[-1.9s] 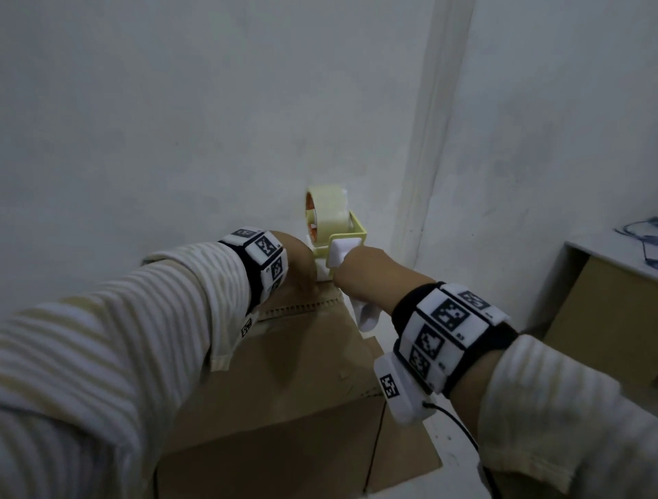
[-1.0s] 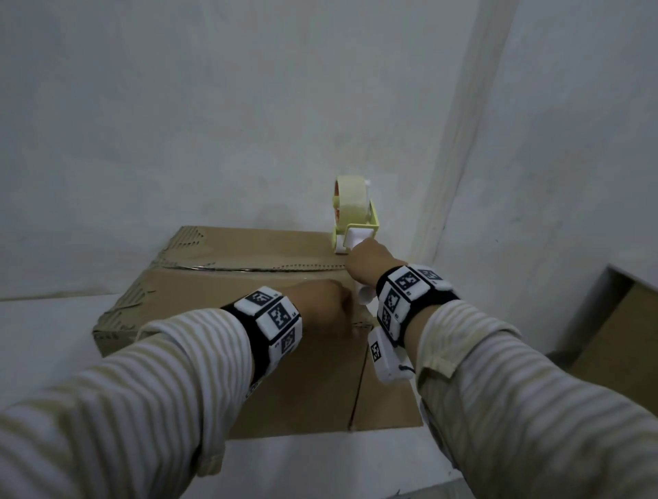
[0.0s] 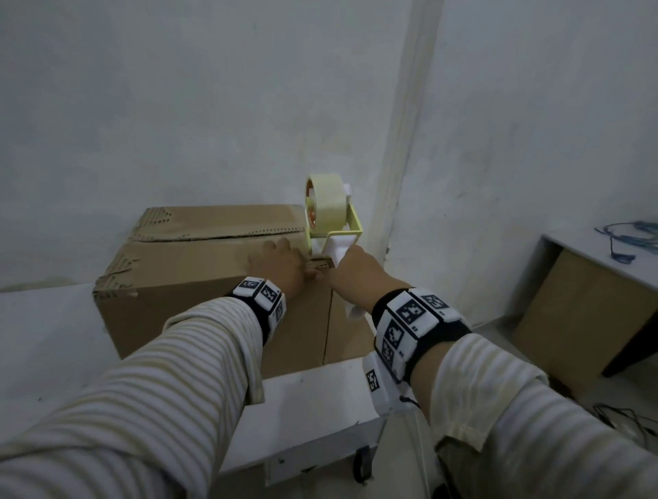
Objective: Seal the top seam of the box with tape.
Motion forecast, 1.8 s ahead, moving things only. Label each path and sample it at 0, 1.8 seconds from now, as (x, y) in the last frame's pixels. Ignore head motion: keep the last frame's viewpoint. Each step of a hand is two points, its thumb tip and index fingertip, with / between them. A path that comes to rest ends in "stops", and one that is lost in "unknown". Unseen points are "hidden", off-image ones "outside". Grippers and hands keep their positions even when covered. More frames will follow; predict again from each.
yellow tape dispenser: (332, 226) (391, 262)
left hand: (318, 269)/(296, 259) (324, 271)/(332, 254)
right hand: (335, 273)/(342, 264) (377, 301)/(377, 305)

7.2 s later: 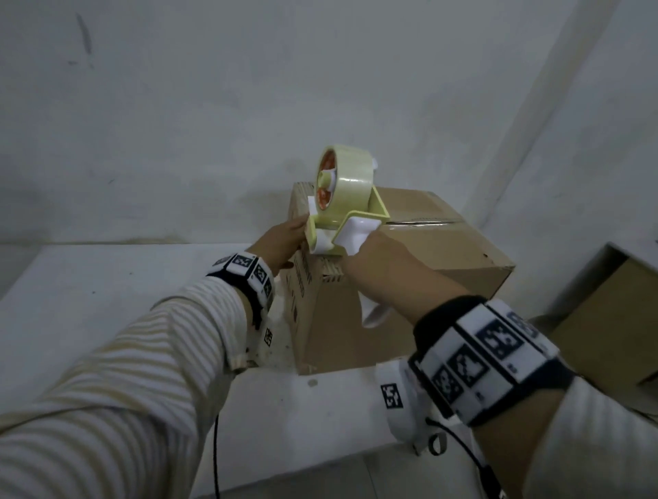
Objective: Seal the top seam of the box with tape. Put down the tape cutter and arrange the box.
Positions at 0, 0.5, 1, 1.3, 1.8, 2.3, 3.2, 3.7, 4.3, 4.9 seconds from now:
yellow tape dispenser: (344, 211) (352, 235) (361, 255) (357, 259) (381, 266) (378, 289) (186, 286) (151, 295) (156, 288) (151, 286)
left hand: (322, 228)/(326, 217) (307, 233)/(312, 224) (335, 253)/(335, 241) (313, 254)/(317, 250) (339, 259)/(345, 247) (342, 262)/(339, 252) (174, 335)/(171, 328) (113, 333)/(112, 345) (124, 319)/(104, 302) (229, 272)/(216, 262)
right hand: (345, 310)/(355, 290) (365, 316)/(370, 318) (366, 341)/(375, 323) (369, 350)/(374, 326) (376, 340)/(378, 340) (383, 366)/(382, 357) (184, 331)/(201, 316) (148, 322)/(169, 295) (152, 320)/(170, 295) (234, 252)/(235, 241)

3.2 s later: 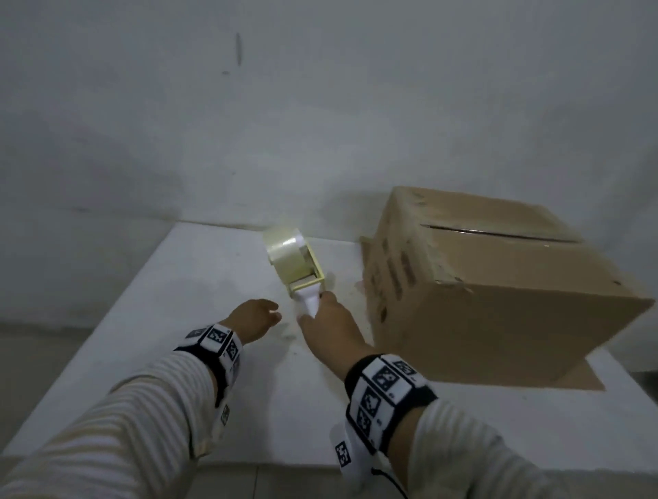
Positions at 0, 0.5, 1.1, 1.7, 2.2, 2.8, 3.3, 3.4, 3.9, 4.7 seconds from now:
yellow tape dispenser: (298, 271) (255, 275) (259, 269) stops
left hand: (281, 313)/(276, 306) (227, 302)/(223, 312) (233, 292)/(218, 275) (332, 264)/(319, 253) (425, 243)/(419, 225) (431, 235)/(412, 218) (425, 222)/(419, 211) (420, 216)/(411, 207) (415, 202)/(397, 190) (451, 242)/(441, 244)
right hand: (302, 310)/(312, 300) (255, 297)/(272, 277) (257, 297)/(271, 277) (348, 246)/(347, 236) (444, 262)/(436, 268) (442, 266)/(430, 252) (450, 214)/(444, 215) (444, 208)/(441, 208) (436, 241)/(430, 228) (514, 259)/(506, 246)

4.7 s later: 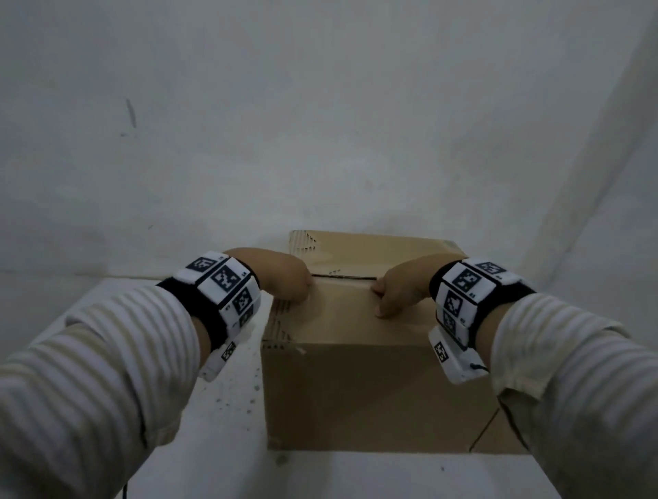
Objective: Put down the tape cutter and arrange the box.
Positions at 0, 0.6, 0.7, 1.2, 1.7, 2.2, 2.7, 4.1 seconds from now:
left hand: (302, 293)/(306, 293) (447, 314)/(437, 317) (456, 317)/(442, 312) (467, 320)/(450, 315) (499, 324)/(486, 304) (466, 313)/(462, 301) (355, 298)/(341, 324) (310, 275)/(281, 257)
right hand: (374, 308)/(381, 291) (448, 312)/(447, 310) (457, 309)/(456, 307) (482, 318)/(469, 306) (495, 313)/(493, 309) (498, 318)/(489, 321) (476, 326)/(482, 325) (482, 282)/(487, 275)

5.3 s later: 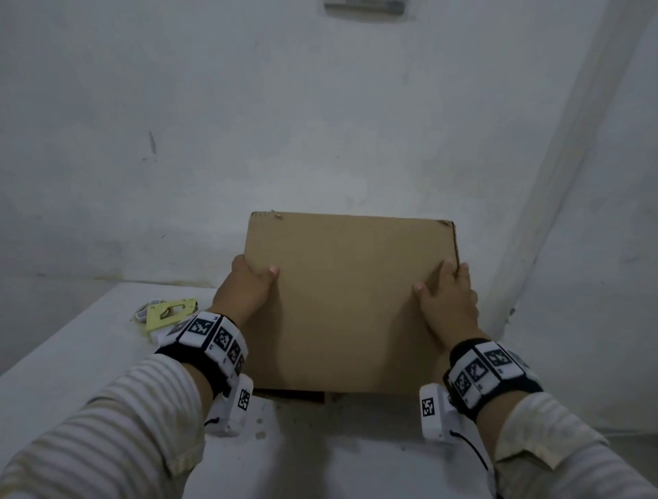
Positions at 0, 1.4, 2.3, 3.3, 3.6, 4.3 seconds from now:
brown cardboard box: (350, 303) (364, 323) (340, 330) (347, 327) stops
left hand: (273, 263)/(246, 260) (275, 300)/(248, 277) (213, 341)/(217, 343) (232, 293)/(230, 288) (262, 292)/(263, 285) (257, 294)/(267, 283)
right hand: (419, 282)/(448, 261) (333, 302)/(341, 284) (255, 315)/(252, 288) (268, 318)/(265, 290) (288, 325)/(289, 294) (326, 353)/(331, 352)

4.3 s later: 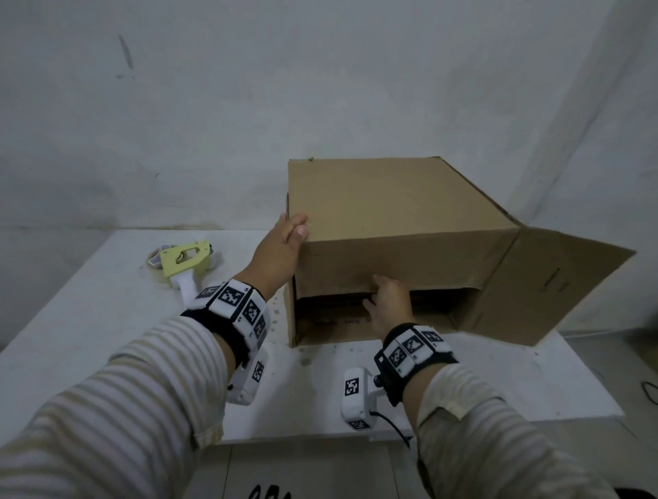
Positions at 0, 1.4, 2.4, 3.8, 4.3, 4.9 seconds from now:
brown cardboard box: (396, 252) (415, 251) (405, 236) (402, 230) (399, 242) (394, 244)
left hand: (305, 224)/(308, 213) (311, 223)/(316, 212) (347, 228)/(337, 201) (301, 243)/(313, 202) (286, 174)/(296, 138) (288, 212)/(284, 152)
right hand: (372, 282)/(372, 280) (464, 293)/(448, 297) (400, 222)/(399, 203) (500, 232)/(498, 209) (519, 183)/(524, 154) (503, 222)/(521, 172)

